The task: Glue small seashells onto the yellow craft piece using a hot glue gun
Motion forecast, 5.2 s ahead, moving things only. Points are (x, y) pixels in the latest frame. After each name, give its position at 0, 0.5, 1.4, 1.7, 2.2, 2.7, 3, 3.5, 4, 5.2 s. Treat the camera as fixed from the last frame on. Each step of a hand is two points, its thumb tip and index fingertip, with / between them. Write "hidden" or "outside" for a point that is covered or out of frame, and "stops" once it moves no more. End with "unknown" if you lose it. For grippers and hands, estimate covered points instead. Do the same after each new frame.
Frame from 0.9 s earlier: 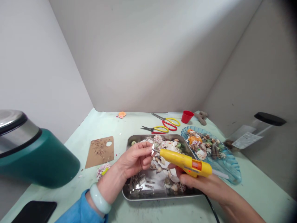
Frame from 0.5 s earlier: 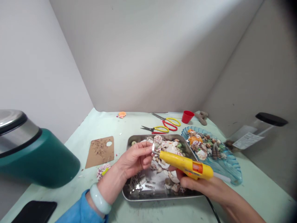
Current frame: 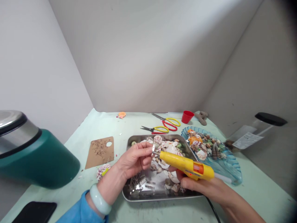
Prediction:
right hand: (181, 180)/(170, 169) (180, 180)/(170, 170) (180, 177)/(169, 168) (181, 173)/(171, 163) (180, 179)/(171, 172) (180, 181)/(171, 174) (180, 176)/(169, 168) (180, 182)/(171, 176) (180, 176)/(169, 167) (179, 179)/(170, 171)

